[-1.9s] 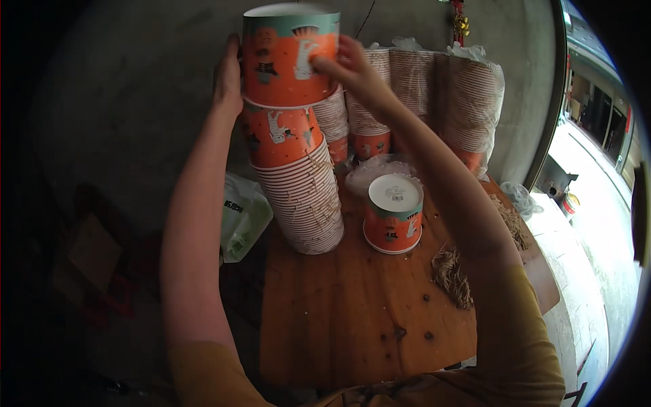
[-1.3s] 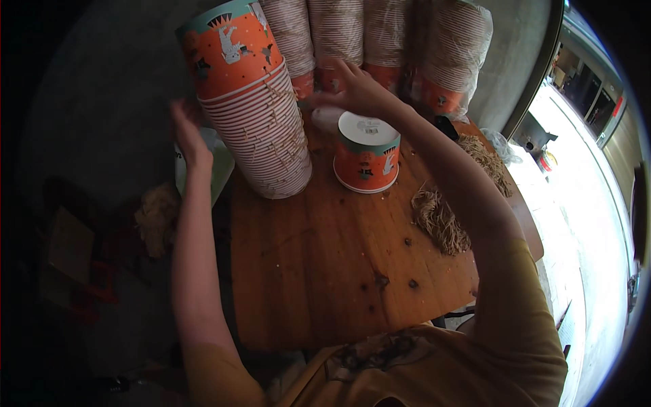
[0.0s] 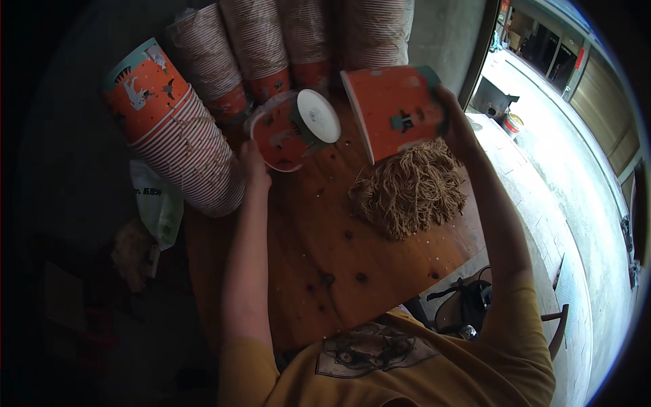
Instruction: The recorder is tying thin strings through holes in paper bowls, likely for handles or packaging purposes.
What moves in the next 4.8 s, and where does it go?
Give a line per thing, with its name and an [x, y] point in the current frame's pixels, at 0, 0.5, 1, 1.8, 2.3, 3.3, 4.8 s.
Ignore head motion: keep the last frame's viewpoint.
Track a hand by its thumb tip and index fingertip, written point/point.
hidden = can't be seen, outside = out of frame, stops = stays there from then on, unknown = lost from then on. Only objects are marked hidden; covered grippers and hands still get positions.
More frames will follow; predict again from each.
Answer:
orange printed paper bowl: [395, 110] [347, 206] [338, 211] [301, 237] [301, 234] [300, 232] [274, 226]
orange printed paper bowl: [293, 130] [314, 124] [312, 137] stops
thin tan string: hidden hidden hidden hidden hidden [435, 192] [289, 232]
left hand: [254, 139]/[260, 136] [307, 133]/[308, 131] [299, 156]/[304, 145] [303, 282]/[301, 276] [325, 280]/[324, 272] [326, 278]/[325, 270] [278, 239]/[283, 221]
right hand: [439, 88]/[416, 82] [405, 201]/[361, 199] [394, 209]/[348, 210] [391, 232]/[388, 228] [431, 161]/[430, 156] [437, 187]/[440, 188] [307, 236]/[300, 224]

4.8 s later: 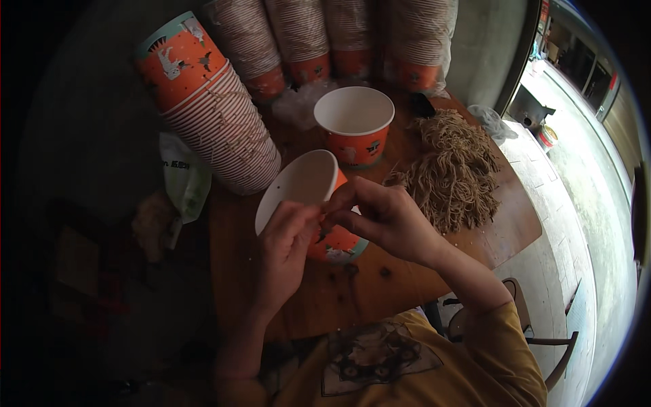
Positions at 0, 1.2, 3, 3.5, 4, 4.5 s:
orange printed paper bowl: [310, 207] [331, 202] [341, 220] [339, 219] [340, 217] [345, 214]
thin tan string: [325, 214] [342, 202] hidden [356, 229] [352, 229] [356, 233]
left hand: [313, 220]/[320, 202] [325, 206]/[335, 190] [330, 235]/[327, 195] [337, 229]/[337, 225] [344, 228]/[341, 227] [347, 239]/[346, 232]
right hand: [343, 220]/[338, 207] [346, 209]/[351, 206] [353, 228]/[359, 224] [353, 238]/[362, 225] [357, 235]/[365, 224] [359, 236]/[366, 232]

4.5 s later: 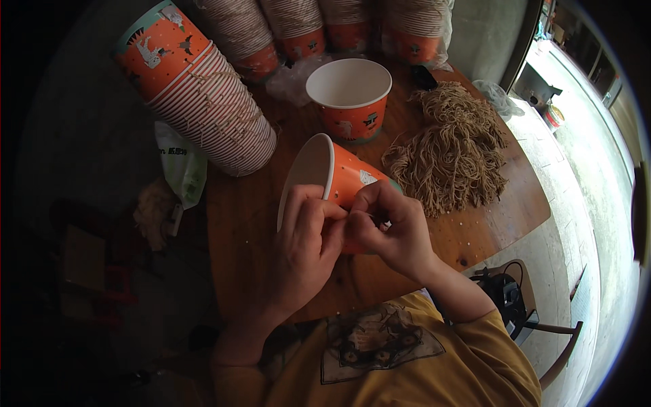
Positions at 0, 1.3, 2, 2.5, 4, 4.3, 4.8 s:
thin tan string: [349, 214] hidden [393, 223] [379, 181] [378, 197] [385, 202] [381, 206]
left hand: [339, 221]/[336, 213] [342, 204]/[356, 193] [348, 205]/[344, 206] [376, 183]/[376, 185] [375, 204]/[376, 191] [374, 213]/[374, 193] [370, 209]/[371, 194]
right hand: [352, 217]/[360, 213] [368, 209]/[379, 200] [409, 217]/[410, 210] [372, 165]/[367, 157] [388, 197]/[390, 186] [395, 202]/[399, 192] [384, 211]/[389, 204]

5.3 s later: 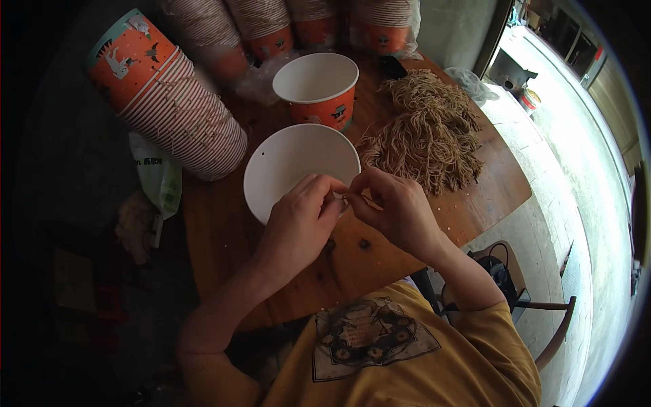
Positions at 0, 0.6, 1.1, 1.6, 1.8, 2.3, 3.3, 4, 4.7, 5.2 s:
thin tan string: [346, 196] [352, 201] [353, 198] [356, 196] [354, 198] [356, 200] [357, 196] [361, 193] [366, 203] [366, 200]
left hand: [337, 205]/[337, 193] [344, 197]/[340, 190] [346, 200]/[346, 192] [347, 196]/[363, 177] [346, 198]/[353, 170] [352, 196]/[349, 170] [352, 196]/[348, 171] [355, 201]/[353, 177] [353, 202]/[352, 183] [354, 208]/[356, 185]
right hand: [355, 201]/[360, 192] [361, 204]/[364, 197] [361, 203]/[364, 198] [360, 202]/[366, 199] [359, 202]/[365, 198] [362, 207]/[368, 197] [364, 200]/[365, 196] [367, 198]/[365, 199] [376, 193]/[367, 205] [377, 198]/[375, 203]

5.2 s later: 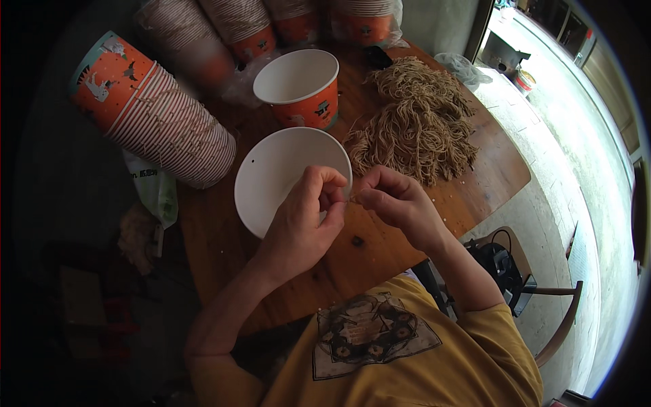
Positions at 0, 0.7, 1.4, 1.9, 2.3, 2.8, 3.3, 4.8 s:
orange printed paper bowl: [294, 184] [289, 183] [282, 191] [290, 208] [271, 205] [270, 205] [271, 194] [271, 197]
thin tan string: [352, 198] [356, 213] [330, 256] [320, 207] [315, 192] [303, 211] [285, 198] [263, 195]
left hand: [340, 207]/[339, 183] [330, 233]/[328, 203] [318, 239]/[327, 212] [230, 210]/[233, 213] [214, 193]/[223, 179] [304, 251]/[299, 234] [308, 233]/[303, 210] [308, 242]/[307, 231]
right hand: [363, 195]/[362, 200] [386, 208]/[379, 197] [358, 274]/[353, 271] [430, 205]/[402, 203] [419, 218]/[404, 206] [369, 225]/[375, 217] [352, 232]/[353, 225] [338, 233]/[336, 223]

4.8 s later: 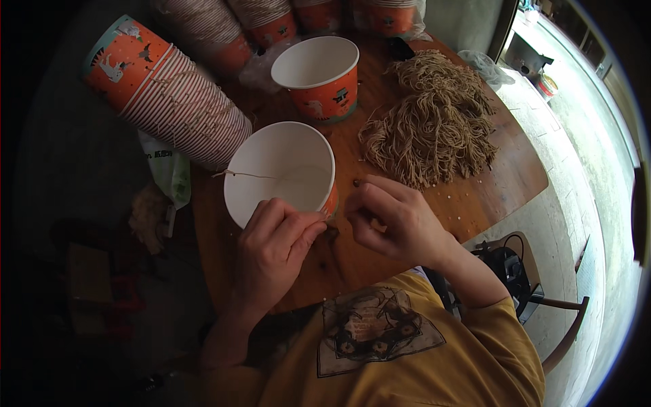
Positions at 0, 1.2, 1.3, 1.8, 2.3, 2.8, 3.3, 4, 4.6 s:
thin tan string: [275, 179] [278, 182] [277, 182] [276, 177] [272, 165] [275, 180] [289, 181] [306, 169] [309, 170]
left hand: [318, 230]/[317, 219] [296, 214]/[302, 182] [294, 214]/[300, 182] [275, 211]/[283, 177] [273, 227]/[286, 162] [281, 229]/[293, 172] [318, 202]/[320, 201] [296, 170]/[302, 178] [325, 183]/[329, 181]
right hand: [349, 223]/[347, 212] [324, 199]/[332, 195] [323, 199]/[332, 194] [318, 192]/[328, 188] [312, 191]/[321, 186] [313, 192]/[321, 189] [334, 212]/[342, 206] [336, 196]/[336, 179] [334, 179]/[332, 170]

